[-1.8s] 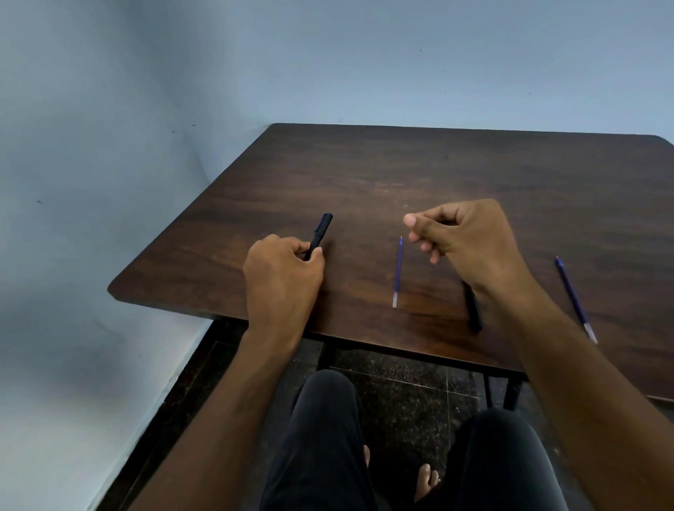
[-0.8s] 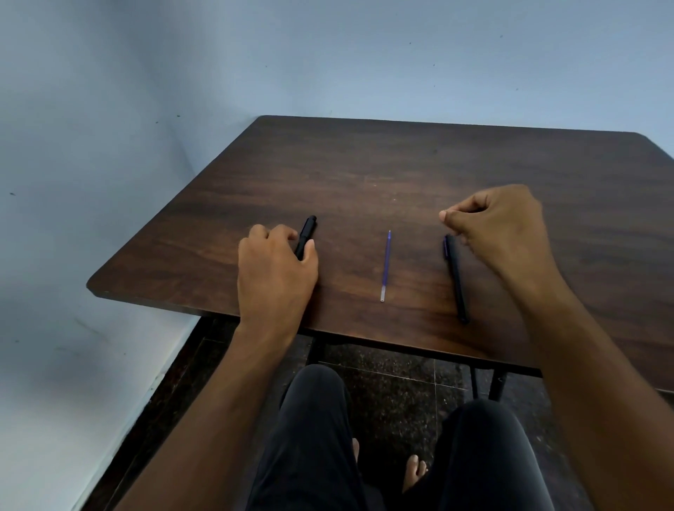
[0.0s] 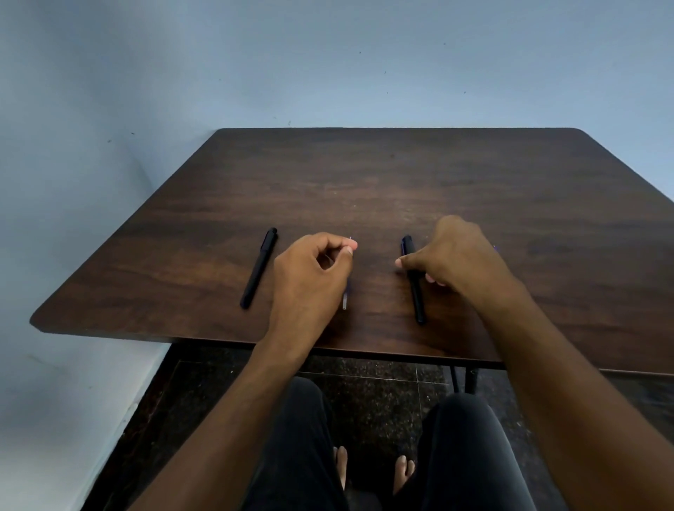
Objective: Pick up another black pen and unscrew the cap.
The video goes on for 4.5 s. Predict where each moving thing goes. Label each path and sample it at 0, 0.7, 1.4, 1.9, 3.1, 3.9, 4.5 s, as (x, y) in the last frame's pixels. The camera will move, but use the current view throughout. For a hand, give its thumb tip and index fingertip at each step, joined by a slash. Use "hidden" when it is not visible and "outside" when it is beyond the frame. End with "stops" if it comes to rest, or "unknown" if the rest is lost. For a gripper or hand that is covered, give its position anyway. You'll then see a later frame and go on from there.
black pen barrel: (415, 287) (416, 286) (404, 251) (405, 254) (418, 281) (466, 296) (461, 292)
black pen cap: (408, 248) (383, 229) (383, 214) (382, 219) (378, 220) (387, 250) (381, 252)
left hand: (347, 245)/(357, 240) (390, 227)/(387, 242) (395, 219)/(388, 231) (392, 224)/(388, 235) (379, 217)/(376, 225) (402, 241)/(383, 241) (397, 238)/(381, 236)
right hand: (391, 263)/(424, 263) (380, 254)/(399, 259) (396, 229)/(392, 263) (395, 233)/(382, 253) (403, 252)/(379, 268) (433, 267)/(421, 276) (428, 265)/(414, 273)

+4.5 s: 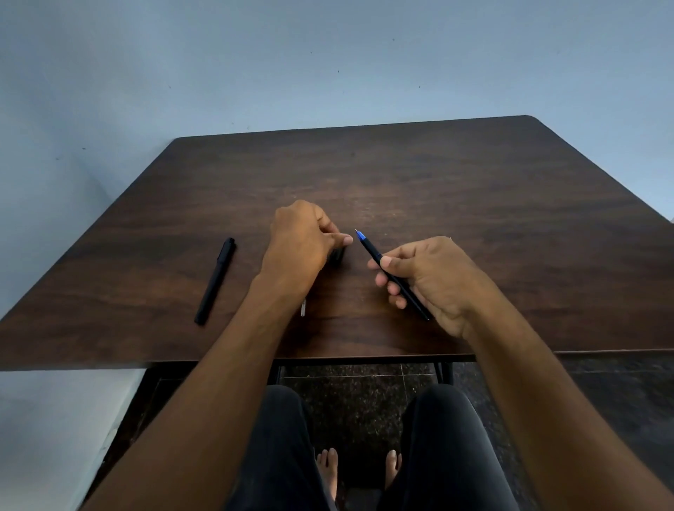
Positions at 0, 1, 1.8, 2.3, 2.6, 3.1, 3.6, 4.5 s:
black pen barrel: (406, 291) (367, 274) stops
black and blue pen grip section: (369, 245) (325, 227) (321, 230) (327, 227) stops
left hand: (354, 239)/(338, 237) (333, 222)/(334, 227) (331, 221)/(326, 232) (315, 230)/(327, 221) (322, 221)/(325, 219) (318, 223)/(329, 213) (322, 215)/(320, 217) (323, 221)/(324, 217)
right hand: (383, 263)/(370, 272) (346, 249)/(335, 264) (342, 249)/(331, 264) (344, 245)/(333, 262) stops

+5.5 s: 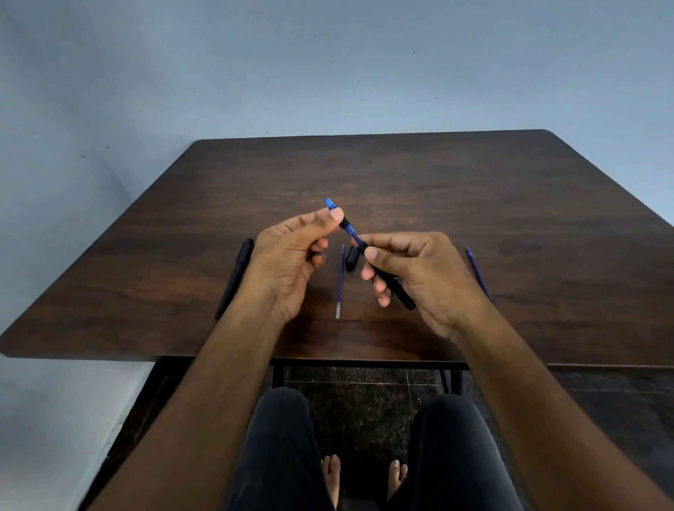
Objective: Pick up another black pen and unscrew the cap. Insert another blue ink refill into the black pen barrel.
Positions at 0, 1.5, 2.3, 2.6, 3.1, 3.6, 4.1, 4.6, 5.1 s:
black pen barrel: (391, 280) (406, 288) (374, 259) (369, 257) (366, 256) (391, 256) (435, 269) (433, 268) (419, 266)
black and blue pen grip section: (340, 217) (363, 274) stops
blue ink refill: (358, 240) (391, 236) (411, 226) (410, 227) (442, 216) (493, 243) (499, 285) stops
left hand: (341, 217)/(338, 217) (376, 268)/(355, 264) (386, 257)/(373, 243) (378, 260)/(371, 238) (371, 259)/(368, 240) (400, 258)/(399, 241) (444, 270)/(445, 256) (442, 266)/(442, 253) (425, 265)/(427, 252)
right hand: (370, 254)/(358, 243) (394, 254)/(389, 251) (386, 240)/(388, 242) (396, 235)/(392, 241) (450, 207)/(441, 216) (484, 214)/(487, 224) (472, 262)/(486, 269) (471, 257)/(490, 272) (476, 254)/(492, 271)

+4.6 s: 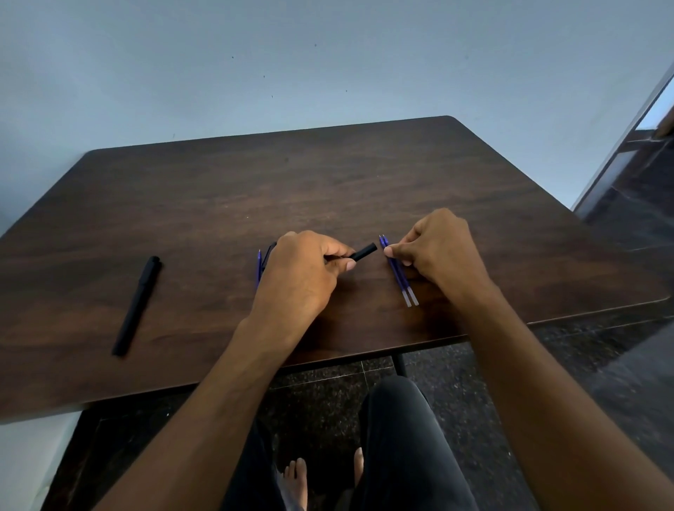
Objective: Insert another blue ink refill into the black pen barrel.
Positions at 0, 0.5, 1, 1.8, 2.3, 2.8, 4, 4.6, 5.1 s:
black pen barrel: (345, 261) (331, 261) (236, 258) (212, 272) (206, 268) (214, 265) (230, 270) stops
blue ink refill: (259, 271) (259, 271) (259, 271) (242, 290) (226, 272) (262, 247) (285, 206) (270, 230) (262, 237)
left hand: (352, 258)/(353, 245) (336, 260)/(338, 247) (237, 254)/(232, 240) (217, 266)/(215, 260) (211, 263)/(208, 254) (220, 266)/(215, 252) (238, 272)/(236, 258) stops
right hand: (382, 245)/(401, 257) (385, 242)/(401, 256) (325, 242)/(336, 251) (247, 278)/(254, 269) (236, 272)/(246, 269) (261, 241)/(271, 253) (288, 216)/(284, 224) (269, 230)/(270, 242) (264, 234)/(268, 249)

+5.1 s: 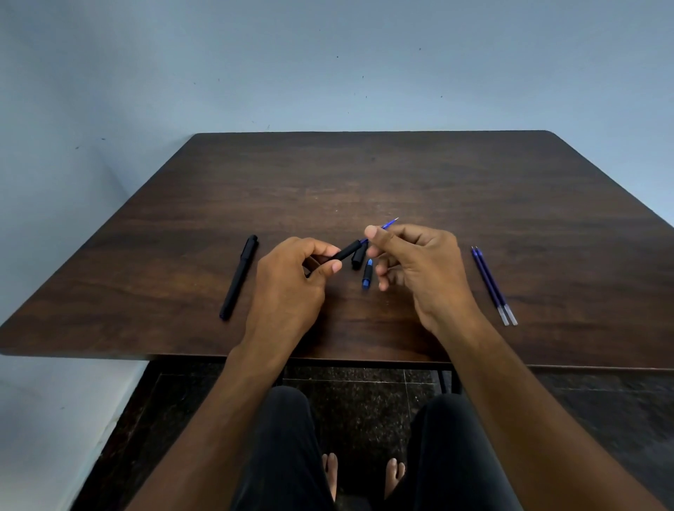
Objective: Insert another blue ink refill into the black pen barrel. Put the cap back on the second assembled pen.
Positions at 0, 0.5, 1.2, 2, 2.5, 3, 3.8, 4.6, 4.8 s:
black and blue pen grip section: (368, 274) (368, 274) (366, 275) (395, 253) (405, 225) (393, 231) (379, 244) stops
blue ink refill: (374, 233) (367, 239) (366, 239) (368, 244) (367, 247) (365, 248) hidden hidden hidden
right hand: (371, 230)/(370, 245) (379, 229)/(381, 240) (364, 257)/(381, 274) (391, 252)/(390, 263) (401, 230)/(394, 231) (390, 235)/(385, 236) (374, 254)/(371, 250) (368, 249)/(368, 258) (363, 245)/(365, 258)

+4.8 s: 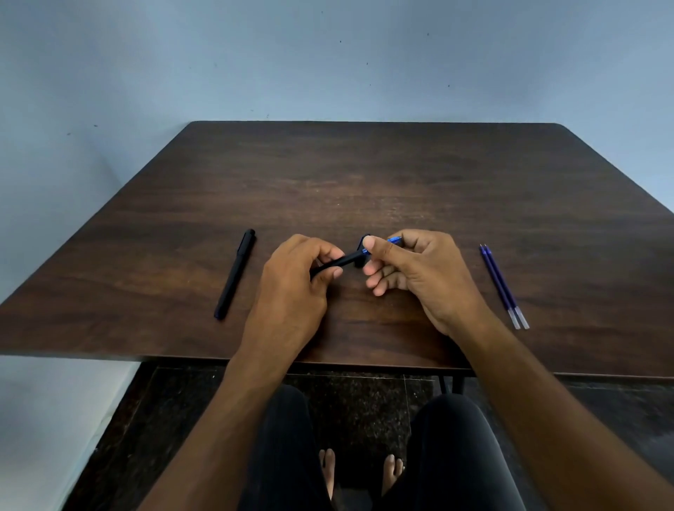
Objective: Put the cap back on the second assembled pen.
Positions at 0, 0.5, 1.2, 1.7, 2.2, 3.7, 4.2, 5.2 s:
right hand: (367, 242)/(369, 255) (371, 242)/(375, 253) (371, 239)/(376, 255) (375, 245)/(375, 251) (377, 252)/(374, 245) (376, 247)/(376, 246) (375, 250)/(372, 244) (375, 253)/(373, 252)

